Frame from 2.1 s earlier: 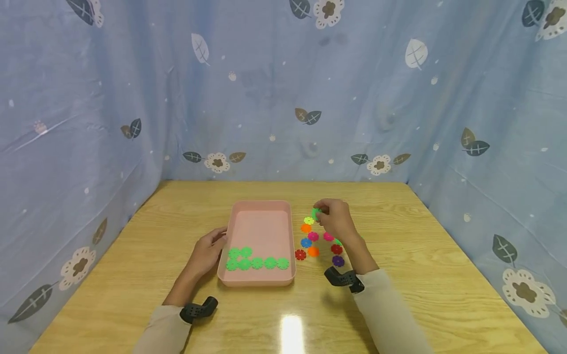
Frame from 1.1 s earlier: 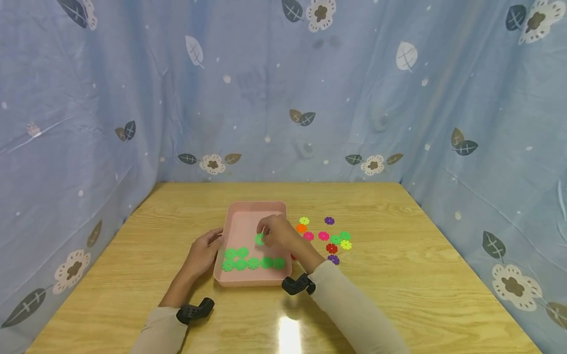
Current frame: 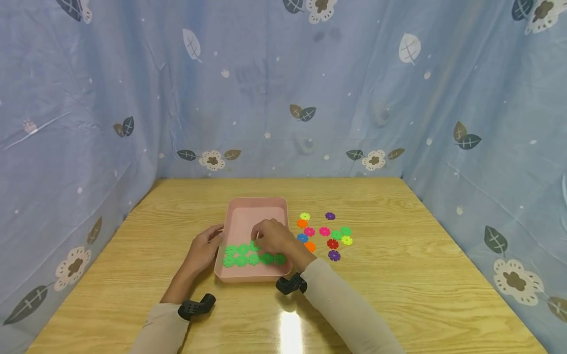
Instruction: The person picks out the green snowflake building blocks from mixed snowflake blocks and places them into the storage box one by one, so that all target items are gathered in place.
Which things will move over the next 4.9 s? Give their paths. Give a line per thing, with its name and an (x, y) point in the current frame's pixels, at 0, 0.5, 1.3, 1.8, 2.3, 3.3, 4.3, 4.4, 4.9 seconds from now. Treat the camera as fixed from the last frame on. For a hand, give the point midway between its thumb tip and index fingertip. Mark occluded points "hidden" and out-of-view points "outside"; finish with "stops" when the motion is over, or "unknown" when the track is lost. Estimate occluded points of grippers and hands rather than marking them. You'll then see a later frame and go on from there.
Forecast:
green snowflake block: (337, 235) (337, 235) (337, 235) (337, 235) (337, 235) (335, 234) (321, 221) (317, 221) (301, 221)
right hand: (254, 245) (253, 247) (263, 227) (301, 216) (329, 223) (338, 236) (323, 221) (321, 221) (303, 220)

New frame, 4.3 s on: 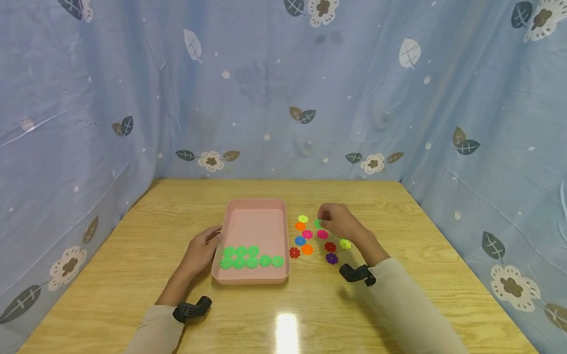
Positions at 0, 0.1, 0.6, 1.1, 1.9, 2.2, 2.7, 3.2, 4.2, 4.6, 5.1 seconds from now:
green snowflake block: (319, 223) (316, 223) (299, 223) (286, 228) (270, 240) (269, 246) (267, 249) stops
right hand: (322, 224) (319, 223) (301, 222) (287, 226) (271, 238) (271, 243) (270, 248) (268, 249) (278, 228) (288, 222) (313, 218)

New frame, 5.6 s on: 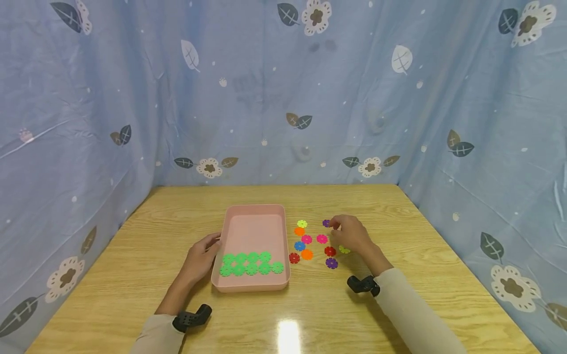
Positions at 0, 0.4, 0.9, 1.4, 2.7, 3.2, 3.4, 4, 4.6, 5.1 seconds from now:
green snowflake block: hidden hidden (342, 238) (342, 237) (323, 225) (307, 224) (300, 228) (283, 239) (277, 249) (276, 253)
right hand: (332, 231) (339, 235) (345, 240) (346, 239) (326, 223) (311, 223) (304, 227) (284, 236) (278, 246) (278, 250)

